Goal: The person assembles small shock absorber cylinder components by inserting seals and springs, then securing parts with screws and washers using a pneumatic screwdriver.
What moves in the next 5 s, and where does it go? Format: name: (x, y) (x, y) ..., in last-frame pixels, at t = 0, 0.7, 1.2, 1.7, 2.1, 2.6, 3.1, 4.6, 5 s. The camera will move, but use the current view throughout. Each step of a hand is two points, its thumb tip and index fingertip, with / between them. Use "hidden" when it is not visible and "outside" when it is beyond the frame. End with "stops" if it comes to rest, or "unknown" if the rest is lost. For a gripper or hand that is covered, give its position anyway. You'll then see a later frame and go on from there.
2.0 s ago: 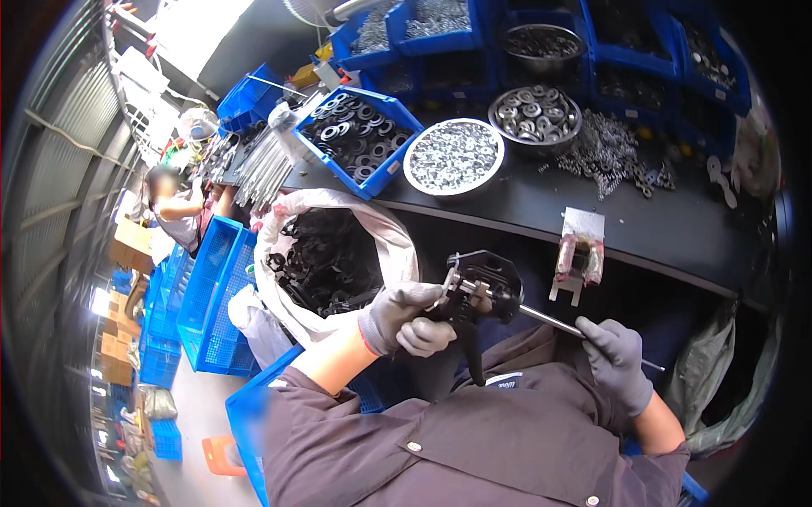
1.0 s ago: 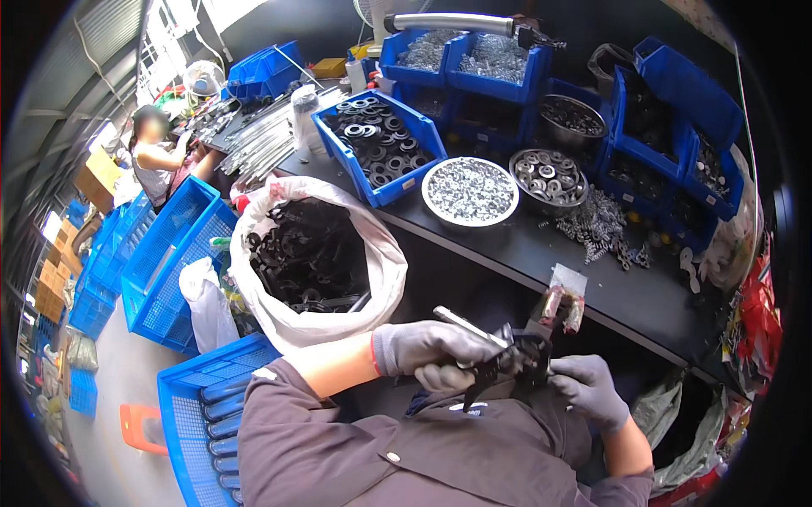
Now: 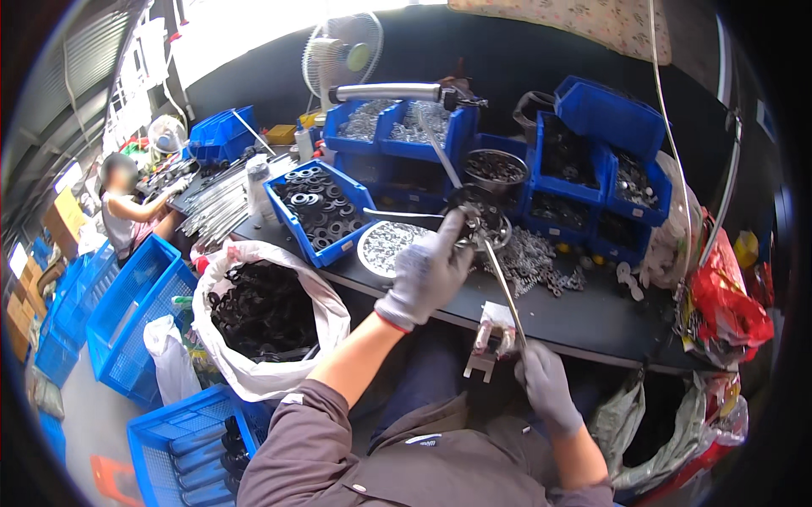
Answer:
black caulking gun frame: (472, 222) (515, 255) (510, 238) (515, 243) (516, 251) (483, 363) (484, 368) (496, 358) (495, 354)
long steel rod: (495, 266) (521, 273) (523, 253) (528, 250) (525, 258) (479, 381) (501, 341) stops
left hand: (464, 252)/(460, 211) (501, 288)/(501, 240) (501, 273)/(497, 224) (501, 284)/(500, 232) (505, 294)/(502, 236) (472, 428)/(493, 402) (449, 389)/(468, 381) (491, 368)/(506, 338) (492, 364)/(505, 339)
right hand: (529, 350)/(511, 356) (541, 342)/(530, 321) (543, 345)/(538, 323) (546, 353)/(533, 335) (545, 364)/(527, 346) (492, 402)/(495, 401) (527, 412)/(527, 406) (625, 435)/(635, 418) (643, 464)/(644, 463)

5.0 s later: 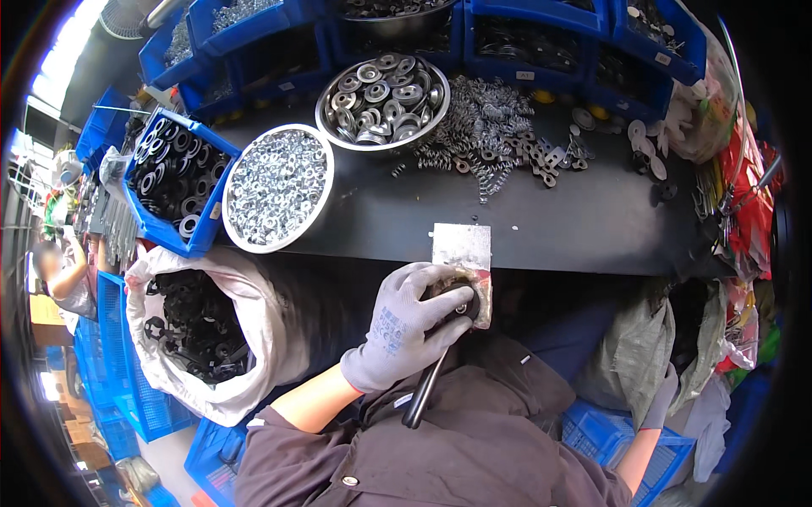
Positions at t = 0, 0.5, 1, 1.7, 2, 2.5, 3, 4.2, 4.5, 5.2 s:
black caulking gun frame: (458, 308) (457, 311) (456, 311) (456, 311) (456, 311) (455, 313) (438, 337) (441, 331) (436, 336) (421, 364)
black round cap: hidden hidden (568, 215) (557, 216) (539, 208) (541, 211) (470, 308) (455, 307) (453, 308) (469, 311)
black ring washer: hidden hidden hidden (189, 171) (457, 303) (459, 308) hidden hidden hidden hidden
black perforated disc: (657, 194) (657, 194) (657, 194) (657, 194) (657, 194) (657, 194) (657, 194) (640, 161) (623, 204) (464, 305)
left hand: (456, 324)/(467, 289) (462, 334)/(465, 281) (280, 230)/(268, 200) (201, 176)/(194, 165) (425, 330)/(441, 323) (461, 335)/(465, 282) (460, 360)/(441, 245) (472, 347)/(464, 273) (466, 351)/(449, 264) (481, 336)/(478, 275)
right hand: (659, 366)/(660, 361) (708, 345)/(712, 331) (580, 204)/(580, 192) (570, 207)/(573, 192) (533, 221)/(540, 217) (536, 234)/(549, 211) (491, 344)/(476, 331) (633, 164)/(646, 148) (618, 205)/(626, 191) (486, 324)/(484, 306)

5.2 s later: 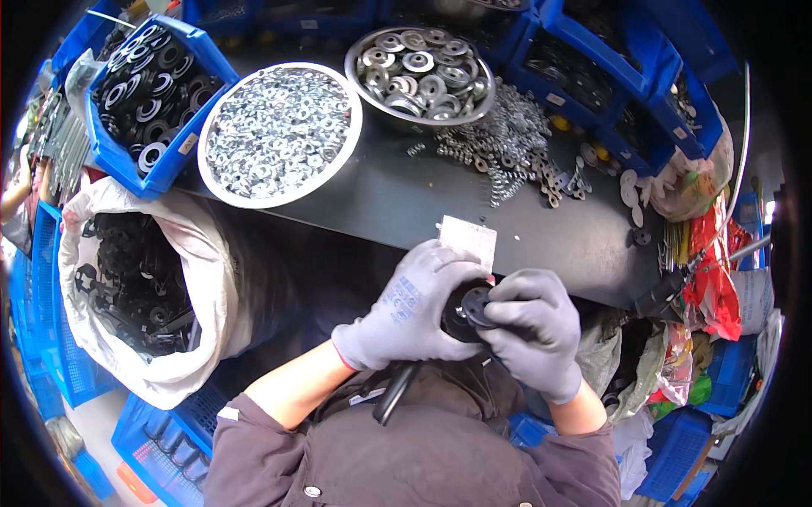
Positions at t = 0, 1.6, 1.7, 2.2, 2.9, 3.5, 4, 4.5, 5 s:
black caulking gun frame: (412, 361) (457, 319) (465, 321) (416, 354) (423, 361) (427, 362) (425, 360) (423, 356) (418, 353)
black pneumatic screwdriver: (666, 290) hidden hidden (677, 357) (637, 313) (608, 325) (619, 328) (617, 300) (595, 296)
left hand: (475, 339)/(488, 277) (478, 336)/(482, 295) (491, 335)/(490, 308) (468, 333)/(484, 266) (479, 342)/(491, 280) (482, 345)/(494, 281) (481, 342)/(491, 279) (478, 340)/(487, 278) (476, 346)/(486, 259)
right hand: (488, 327)/(497, 311) (649, 288)/(654, 286) (646, 280)/(645, 272) (694, 381)/(719, 309) (649, 351)/(650, 241) (576, 363)/(589, 247) (575, 357)/(586, 261) (561, 295)/(569, 210) (556, 309)/(574, 212)

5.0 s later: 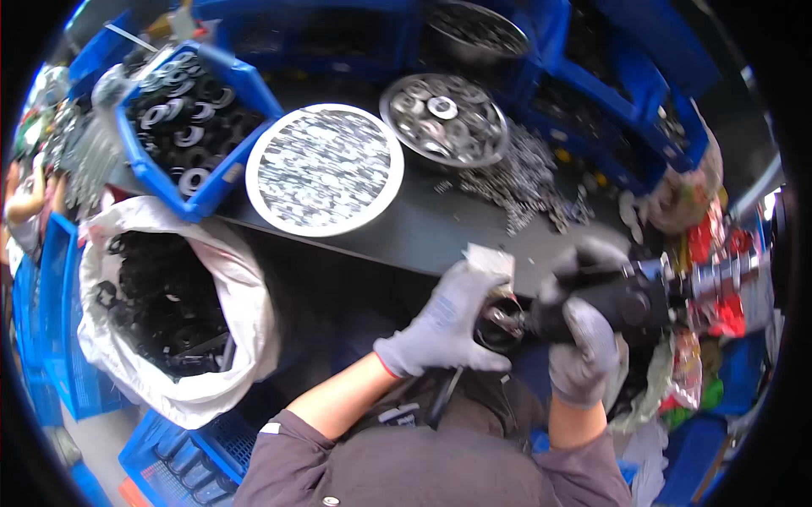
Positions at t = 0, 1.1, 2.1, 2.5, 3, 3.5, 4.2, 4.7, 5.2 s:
black caulking gun frame: (457, 373) (457, 376) (442, 384) (447, 391) (446, 391) (472, 375) (450, 405) stops
long steel rod: hidden hidden (493, 331) (465, 347) (454, 355) (491, 327) (540, 328) stops
black round cap: (500, 324) (503, 328) (488, 333) (486, 341) (481, 341) (496, 330) stops
black pneumatic screwdriver: (609, 304) (623, 303) (664, 322) stops
small silver nut: hidden hidden hidden hidden hidden hidden hidden (447, 217) (548, 326)
left hand: (508, 364)/(515, 288) (509, 361)/(519, 304) (498, 374)/(515, 290) (502, 374)/(518, 304) (498, 364)/(517, 309) (508, 360)/(524, 296) (331, 156)/(328, 151) (433, 212)/(433, 220) (521, 340)/(554, 327)
right hand: (580, 317)/(589, 243) (574, 303)/(585, 250) (498, 360)/(501, 351) (419, 341)/(418, 327) (424, 330)/(422, 317) (437, 339)/(431, 319) (514, 364)/(510, 353) (558, 353)/(562, 337) (561, 325)/(548, 300)

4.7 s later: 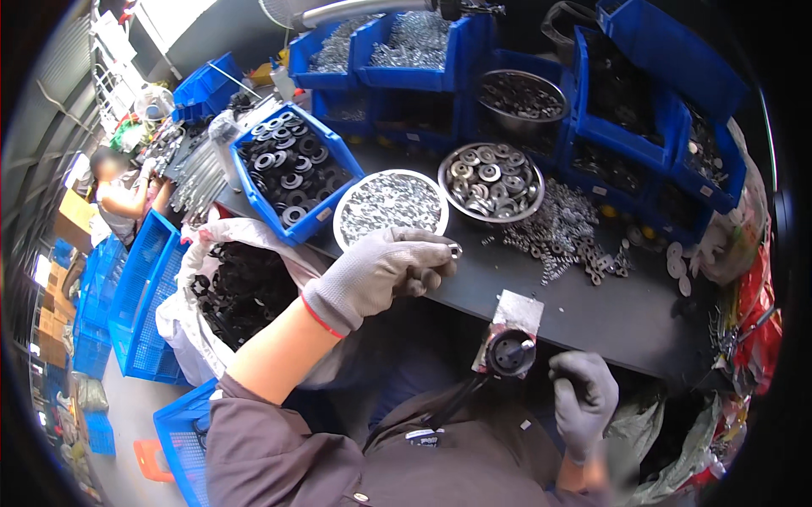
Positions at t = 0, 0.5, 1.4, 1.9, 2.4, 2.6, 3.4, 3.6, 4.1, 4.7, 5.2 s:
small silver nut: (454, 251) (533, 346) (534, 341) (527, 344) (529, 347) (529, 347) (529, 346) (528, 347) (527, 348) stops
left hand: (441, 247)/(445, 253) (507, 355)/(530, 343) (499, 349)/(524, 324) (520, 359)/(536, 347) (524, 363)/(537, 356) (522, 362)/(530, 358) (527, 358)/(535, 350) (526, 359)/(535, 350) (527, 360)/(534, 356) (523, 363)/(534, 357) (519, 372)/(532, 358)
right hand: (558, 382)/(559, 364) (543, 345)/(535, 323) (534, 359)/(537, 333) (526, 359)/(525, 336) (528, 367)/(522, 343) (524, 369)/(518, 345) (526, 365)/(527, 338) (527, 361)/(528, 335) (553, 369)/(551, 347) (577, 353)/(548, 340) (574, 343)/(558, 358)

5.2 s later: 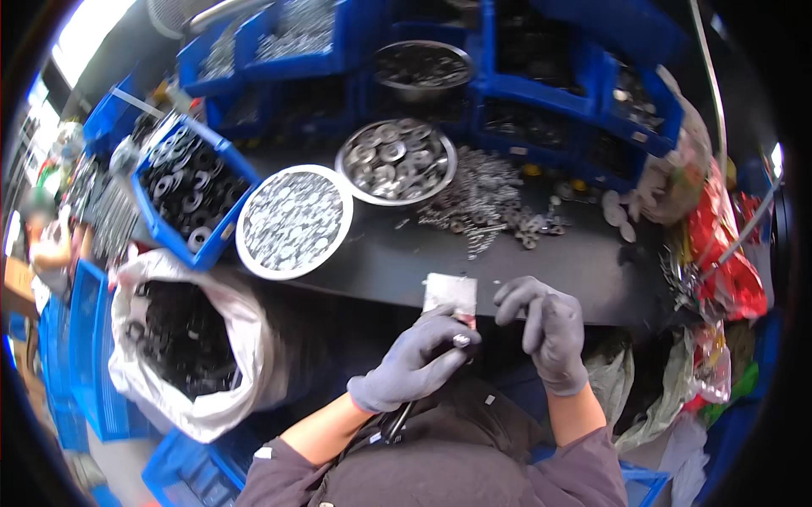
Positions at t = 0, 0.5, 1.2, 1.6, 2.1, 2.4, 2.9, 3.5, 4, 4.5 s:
white plastic disc: (627, 232) (612, 208) (534, 274) (535, 273) (502, 320) (467, 342) (493, 340) (495, 335) (497, 336) (497, 343)
small silver nut: hidden hidden hidden hidden (292, 273) (421, 317) hidden hidden hidden hidden
left hand: (459, 359)/(469, 341) (427, 336)/(451, 342) (335, 265)/(335, 236) (278, 220)/(278, 214) (315, 251)/(320, 238) (409, 321)/(414, 307) (437, 357)/(457, 343) (444, 349)/(461, 332) (448, 358)/(464, 339) (451, 361)/(459, 330)
right hand: (511, 320)/(497, 338) (603, 221)/(608, 211) (541, 289)/(541, 263) (526, 298)/(545, 253) (490, 341)/(494, 300) (453, 363)/(457, 321) (457, 367)/(458, 307) (458, 368)/(450, 307) (454, 375)/(454, 313) (459, 366)/(458, 310)

